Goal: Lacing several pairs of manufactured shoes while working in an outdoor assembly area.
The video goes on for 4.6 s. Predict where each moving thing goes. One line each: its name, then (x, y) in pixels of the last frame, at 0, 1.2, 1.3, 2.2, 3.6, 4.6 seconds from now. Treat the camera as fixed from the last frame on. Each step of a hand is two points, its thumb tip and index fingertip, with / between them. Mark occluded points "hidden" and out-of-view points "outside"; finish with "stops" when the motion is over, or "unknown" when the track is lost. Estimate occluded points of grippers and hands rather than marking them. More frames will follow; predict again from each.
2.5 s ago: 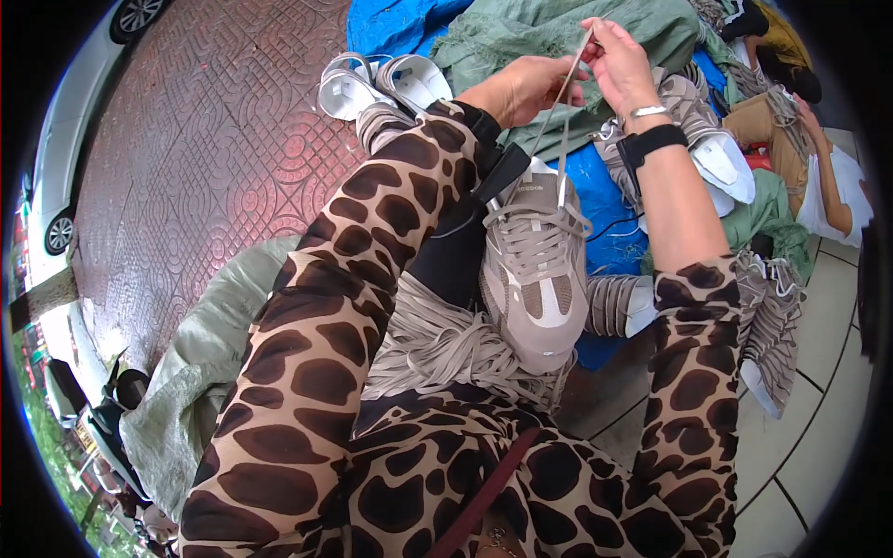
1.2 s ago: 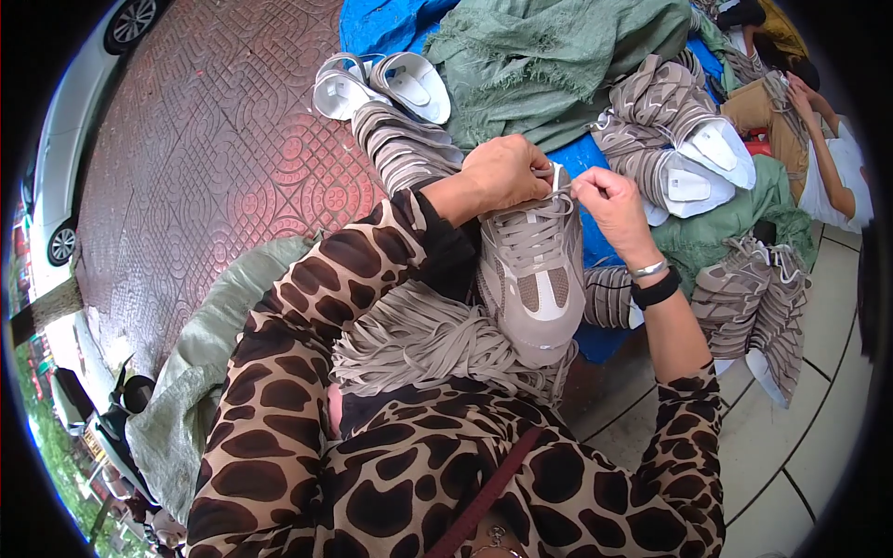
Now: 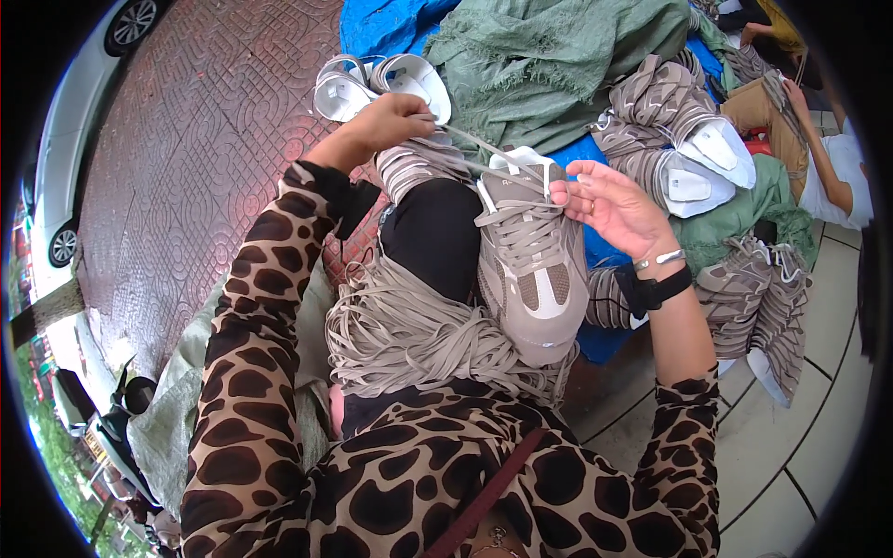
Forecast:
stack of taupe sneaker uppers: (533, 262) (537, 262) (538, 261) (534, 263) (521, 226) (615, 293)
taupe shoelace: (516, 198) (517, 233) (518, 233) (504, 217) (547, 187) (624, 290)
left hand: (441, 131)/(435, 132) (486, 206)/(479, 205) (490, 211)/(482, 211) (505, 210)/(493, 211) (542, 270)/(541, 231) (526, 341)/(575, 366)
right hand: (586, 177)/(572, 169) (528, 234)/(526, 227) (526, 233)/(525, 227) (520, 215)/(521, 212) (560, 241)/(552, 234) (673, 333)/(658, 289)

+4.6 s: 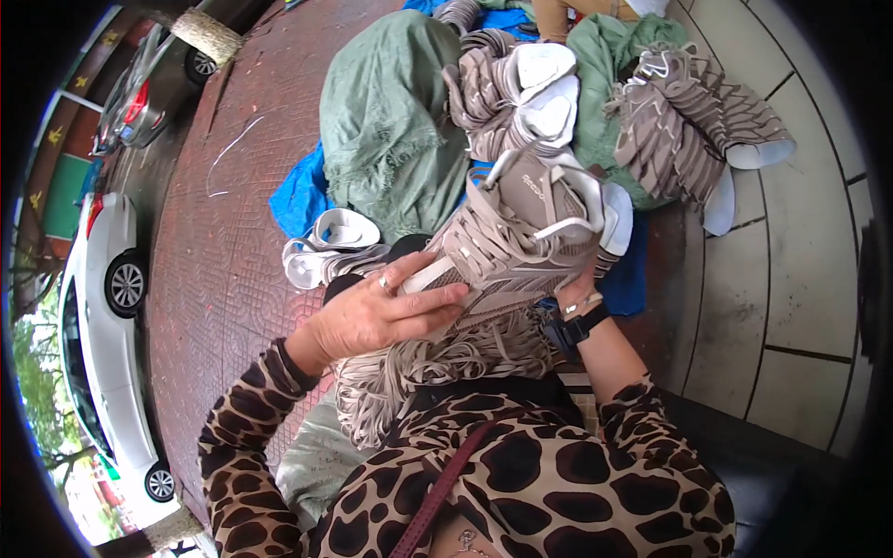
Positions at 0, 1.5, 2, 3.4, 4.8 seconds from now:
stack of taupe sneaker uppers: (509, 240) (626, 268) (600, 261) stops
stack of taupe sneaker uppers: (346, 230) (340, 239) (363, 202) (437, 272) (439, 270)
left hand: (417, 317)/(457, 305) (330, 246)/(311, 244) (337, 234)/(322, 219) (421, 240)/(385, 206) (424, 391)/(411, 381)
right hand: (605, 218)/(562, 204) (642, 289)/(645, 280) (527, 223)/(544, 173) (473, 293)/(458, 287) (524, 320)/(537, 314)

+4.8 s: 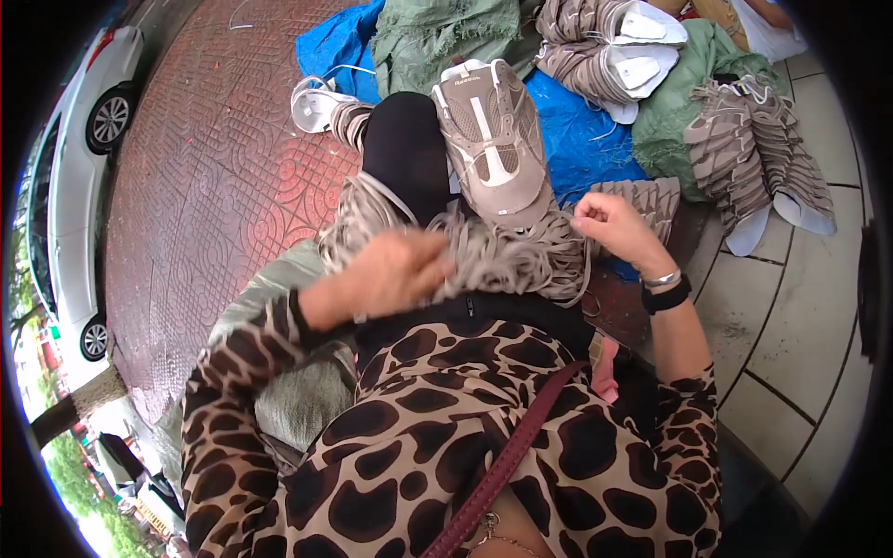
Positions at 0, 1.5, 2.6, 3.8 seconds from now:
taupe shoelace: hidden (520, 133) (516, 178) (509, 151)
left hand: (445, 261)/(428, 245) (483, 119)/(469, 148) (497, 172)/(493, 184) (486, 152)/(478, 147)
right hand: (569, 226)/(580, 226) (781, 172)/(772, 147) (519, 170)/(521, 171) (505, 139)/(509, 135)

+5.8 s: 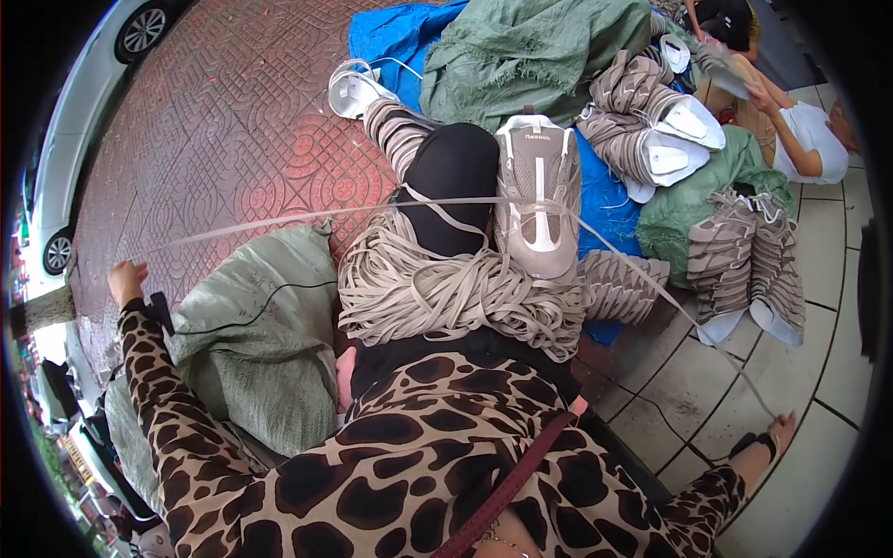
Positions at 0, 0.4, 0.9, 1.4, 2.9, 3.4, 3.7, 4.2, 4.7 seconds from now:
left hand: (135, 259)/(140, 257) (311, 98)/(312, 83) (503, 204)/(501, 202) (507, 211)/(503, 211) (514, 204)/(522, 182) (516, 213)/(510, 204) (519, 204)/(512, 201) (525, 202)/(520, 197) (539, 183)/(534, 189)
right hand: (788, 419)/(796, 412) (674, 211)/(668, 193) (588, 229)/(583, 232) (596, 208)/(588, 212) (563, 220)/(568, 218) (565, 222)/(563, 194) (565, 223)/(562, 195) (568, 216)/(573, 200) (567, 205)/(572, 208)

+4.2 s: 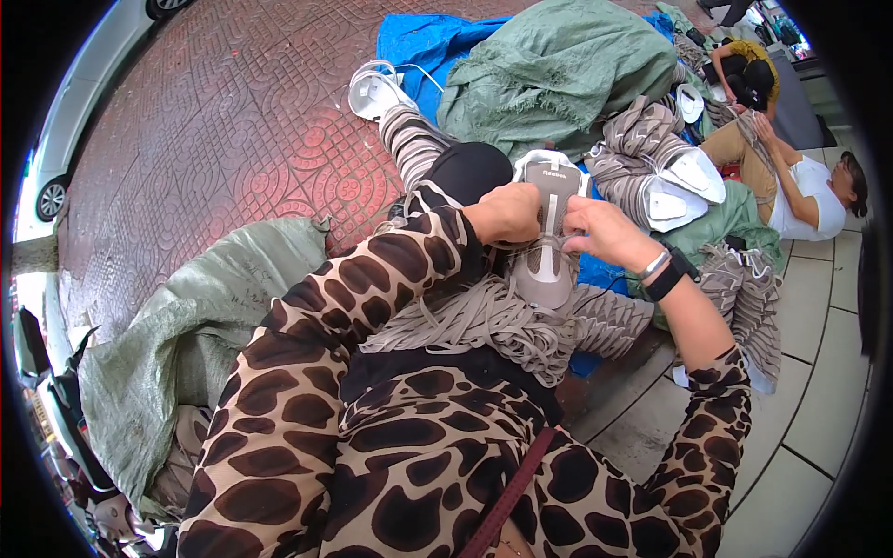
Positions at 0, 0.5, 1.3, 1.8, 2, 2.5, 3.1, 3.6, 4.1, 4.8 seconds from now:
left hand: (530, 231)/(525, 225) (548, 215)/(542, 220) (540, 216)/(535, 217) (538, 220)/(534, 217) (544, 192)/(541, 195) (544, 163)/(542, 162) (581, 62)/(591, 81) (560, 25)/(548, 12) (534, 262)/(526, 228) (565, 420)/(560, 414)
right hand: (570, 250)/(577, 236) (569, 240)/(573, 242) (565, 235)/(569, 235) (559, 237)/(562, 237) (577, 185)/(572, 188) (550, 165)/(535, 163) outside/(599, 1) (601, 33)/(592, 42) (623, 31)/(612, 35) (660, 20)/(648, 25)

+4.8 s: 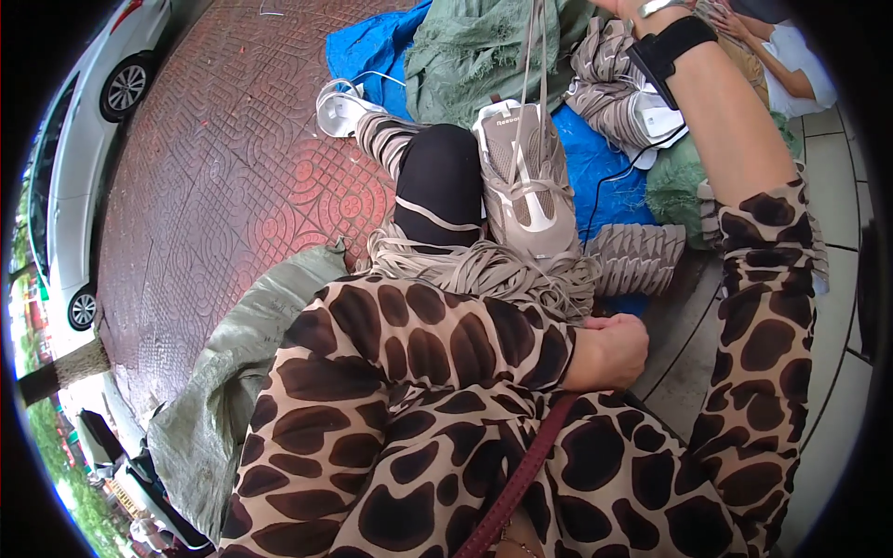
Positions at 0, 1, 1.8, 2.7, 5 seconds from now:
taupe shoelace: (529, 188) (542, 183) (534, 184) (525, 177) (500, 182)
left hand: (604, 373)/(597, 368) (529, 203)/(530, 186) (514, 208)/(501, 204) (514, 209)/(519, 177) (132, 245)/(144, 232)

